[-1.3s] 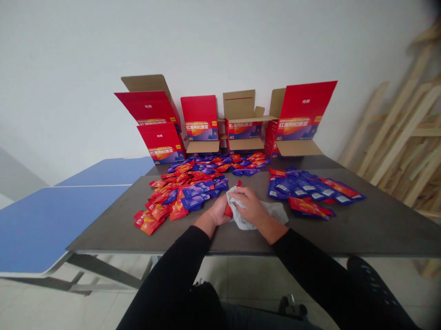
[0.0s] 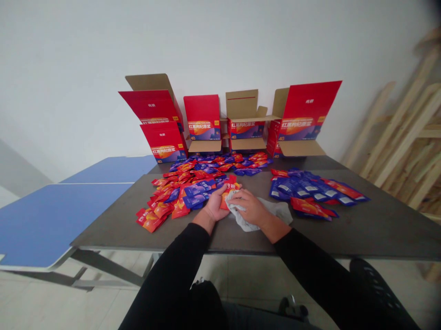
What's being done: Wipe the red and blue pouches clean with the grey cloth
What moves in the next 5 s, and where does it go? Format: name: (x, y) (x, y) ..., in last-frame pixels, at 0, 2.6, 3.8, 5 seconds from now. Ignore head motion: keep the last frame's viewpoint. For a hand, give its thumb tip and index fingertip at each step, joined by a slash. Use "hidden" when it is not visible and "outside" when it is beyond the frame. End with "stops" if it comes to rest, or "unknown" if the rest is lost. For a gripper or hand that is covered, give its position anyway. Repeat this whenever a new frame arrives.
grey cloth: (249, 213) (259, 206) (251, 212) (262, 202)
red pouch: (230, 192) (305, 201) stops
blue pouch: (197, 189) hidden (231, 187) (234, 193)
right hand: (235, 207)/(226, 204) (250, 194)/(244, 188) (238, 203)/(230, 197) (255, 184)/(252, 178)

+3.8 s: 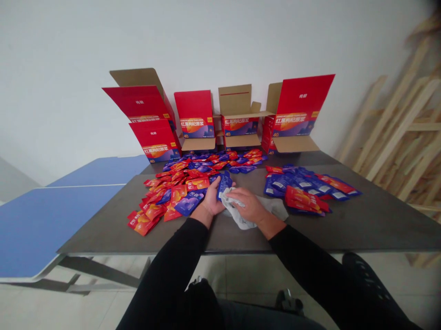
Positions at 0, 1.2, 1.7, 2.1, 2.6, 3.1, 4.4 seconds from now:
grey cloth: (245, 211) (256, 200) (249, 207) (252, 202) (254, 201) (251, 202) (254, 199)
blue pouch: (225, 186) (228, 191) (228, 187) (230, 197) (223, 188) (220, 183) (232, 195)
left hand: (221, 176)/(234, 182) (227, 184)/(237, 184) (226, 182)/(235, 181) (231, 187)/(236, 186) (222, 182)/(230, 180) (221, 182)/(222, 175) (230, 182)/(239, 189)
right hand: (232, 202)/(224, 196) (249, 181)/(246, 175) (234, 199)/(226, 195) (243, 190)/(235, 184) (247, 186)/(243, 179) (242, 189)/(236, 183) (248, 184)/(244, 177)

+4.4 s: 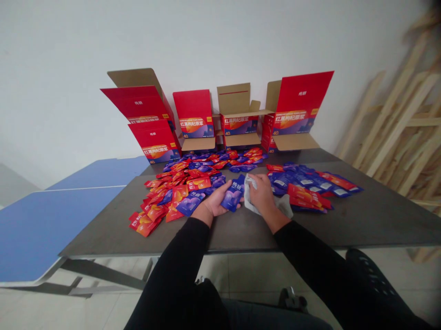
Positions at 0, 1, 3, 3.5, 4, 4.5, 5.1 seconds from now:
grey cloth: (256, 198) (250, 205) hidden (254, 201) (253, 200) stops
blue pouch: (234, 194) (233, 198) (294, 177) (285, 179) stops
red pouch: (198, 184) (198, 184) (198, 184) (198, 184) (204, 181) (218, 162) (233, 181)
left hand: (232, 182)/(241, 188) (236, 183)/(242, 191) (304, 178)/(298, 174) unknown
right hand: (250, 183)/(245, 176) (242, 190)/(235, 183) unknown

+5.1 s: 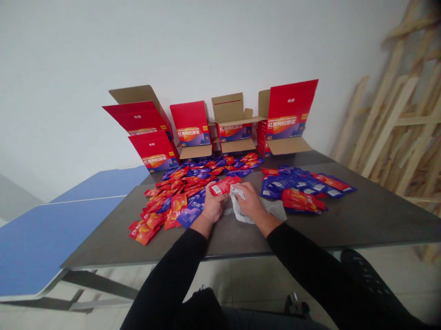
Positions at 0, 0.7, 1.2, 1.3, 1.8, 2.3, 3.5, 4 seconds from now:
grey cloth: (247, 207) (243, 213) (246, 210) (247, 208) (253, 203) (240, 214) (251, 205) (243, 212)
red pouch: (225, 187) (221, 189) (225, 195) (226, 197) (226, 196) (223, 191) (215, 193) (216, 196)
left hand: (228, 195)/(215, 184) (218, 186)/(226, 186) (223, 188)/(231, 189) (225, 189)/(232, 190) (223, 189)/(232, 190) (221, 186)/(233, 191) (213, 187)/(216, 183) (211, 185)/(221, 183)
right hand: (237, 193)/(232, 186) (230, 205)/(222, 202) (235, 202)/(224, 195) (237, 198)/(228, 191) (247, 188)/(242, 180) (228, 212)/(216, 210) (244, 191)/(239, 184) (234, 200)/(226, 195)

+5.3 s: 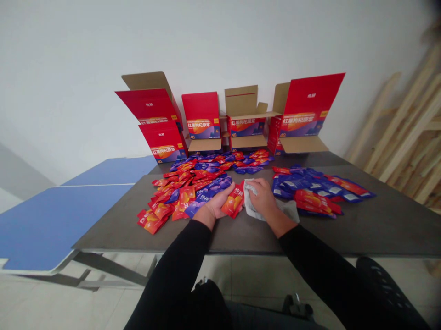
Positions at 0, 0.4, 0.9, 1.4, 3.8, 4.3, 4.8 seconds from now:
grey cloth: (259, 204) (250, 211) (248, 212) (253, 207) (263, 208) (256, 204) (257, 204)
red pouch: (234, 201) (227, 191) (233, 187) (233, 203) (280, 175) stops
left hand: (234, 185)/(244, 193) (226, 178)/(236, 183) (234, 182)/(239, 189) (240, 187)/(247, 189) (271, 175)/(270, 178) (209, 214)/(205, 196) (210, 205)/(200, 191)
right hand: (251, 189)/(245, 183) (239, 201)/(231, 197) (235, 206)/(225, 203) (243, 195)/(236, 186) (247, 191)/(244, 185) stops

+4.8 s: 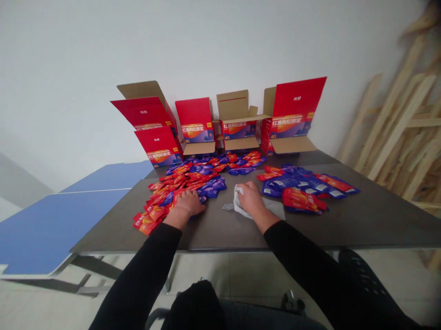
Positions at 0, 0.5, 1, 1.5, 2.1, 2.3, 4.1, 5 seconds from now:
grey cloth: (249, 204) (249, 202) (240, 213) (244, 206) (252, 202) (253, 200) (240, 210) (247, 205)
blue pouch: (195, 204) (220, 189) (224, 187) (227, 202) (227, 199) (226, 193) hidden (226, 200)
left hand: (204, 207)/(194, 193) (222, 177)/(225, 180) (223, 182)/(232, 188) (235, 188)/(240, 191) (231, 198)/(236, 197) (226, 190)/(235, 188) unknown
right hand: (241, 192)/(236, 188) (241, 188)/(236, 181) (226, 207)/(219, 203) (236, 193)/(229, 187) (246, 185)/(242, 179) (250, 182)/(247, 176) (230, 201)/(221, 196) (239, 192)/(232, 183)

